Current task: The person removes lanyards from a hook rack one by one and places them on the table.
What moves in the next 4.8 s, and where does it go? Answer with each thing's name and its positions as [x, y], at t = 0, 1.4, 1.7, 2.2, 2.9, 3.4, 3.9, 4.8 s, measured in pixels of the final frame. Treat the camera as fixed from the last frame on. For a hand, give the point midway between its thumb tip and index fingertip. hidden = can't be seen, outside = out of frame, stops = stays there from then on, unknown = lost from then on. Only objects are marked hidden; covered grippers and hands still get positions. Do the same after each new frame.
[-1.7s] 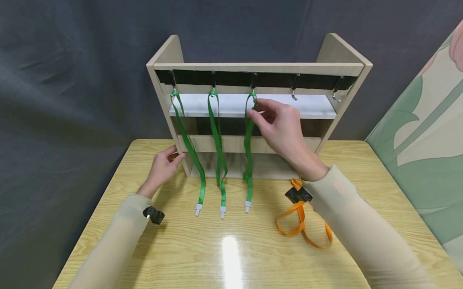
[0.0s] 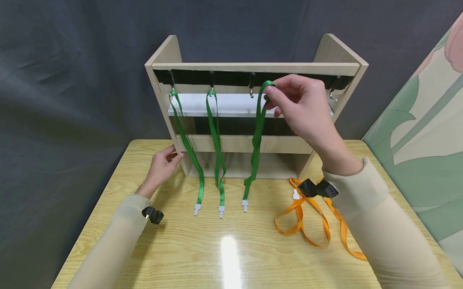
green lanyard with white clip: [257, 145] [269, 124] [272, 133] [273, 143] [267, 165] [263, 173] [262, 175] [255, 183]
right hand: [271, 92] [288, 69] [290, 80] [291, 99] [281, 123] [275, 135] [273, 138] [262, 150]

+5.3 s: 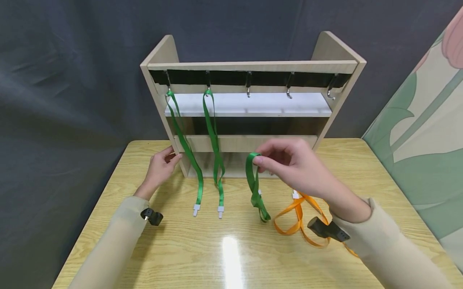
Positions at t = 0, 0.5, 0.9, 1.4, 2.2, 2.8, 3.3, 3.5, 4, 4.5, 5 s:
green lanyard with white clip: [255, 191] [258, 199] [255, 206] [258, 210] [260, 206] [260, 205] stops
right hand: [260, 163] [263, 173] [258, 179] [264, 184] [275, 182] [276, 182] [277, 191] [275, 193] [275, 194] [278, 192] [276, 184]

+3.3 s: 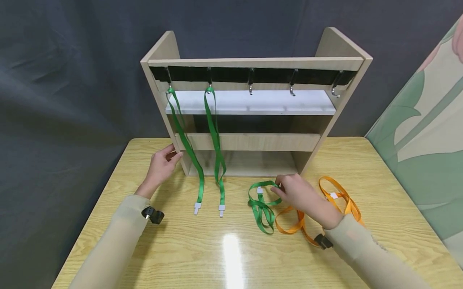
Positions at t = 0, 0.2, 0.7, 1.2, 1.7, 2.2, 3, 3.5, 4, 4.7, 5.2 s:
green lanyard with white clip: [218, 150] [218, 150] [218, 150] [218, 150] [218, 150] [218, 150] [218, 150] [218, 150] [217, 150] [215, 150] [217, 141]
right hand: [279, 190] [277, 192] [277, 193] [280, 191] [277, 183] [250, 160] [220, 111] [213, 98] [213, 96] [214, 96] [214, 78]

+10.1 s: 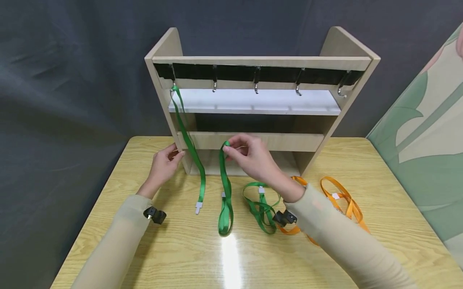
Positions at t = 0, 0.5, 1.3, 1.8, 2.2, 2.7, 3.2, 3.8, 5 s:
green lanyard with white clip: [227, 193] [228, 196] [229, 202] [228, 209] [226, 211] [225, 211] [225, 211] stops
right hand: [229, 148] [230, 152] [230, 171] [229, 192] [228, 209] [231, 223] [233, 224] [219, 186] [189, 104]

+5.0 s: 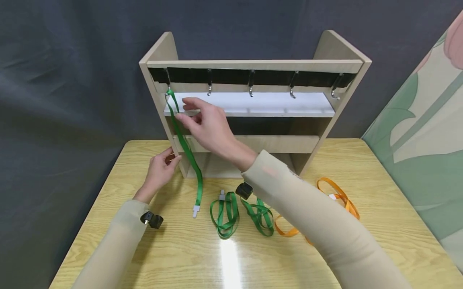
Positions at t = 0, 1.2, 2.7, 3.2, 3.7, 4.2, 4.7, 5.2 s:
green lanyard with white clip: [188, 152] [186, 151] [189, 173] [191, 181] [190, 183] [188, 187] [189, 191] [186, 199]
right hand: [184, 108] [175, 99] [184, 136] [185, 154] [185, 160] [186, 167] [188, 174] [187, 185]

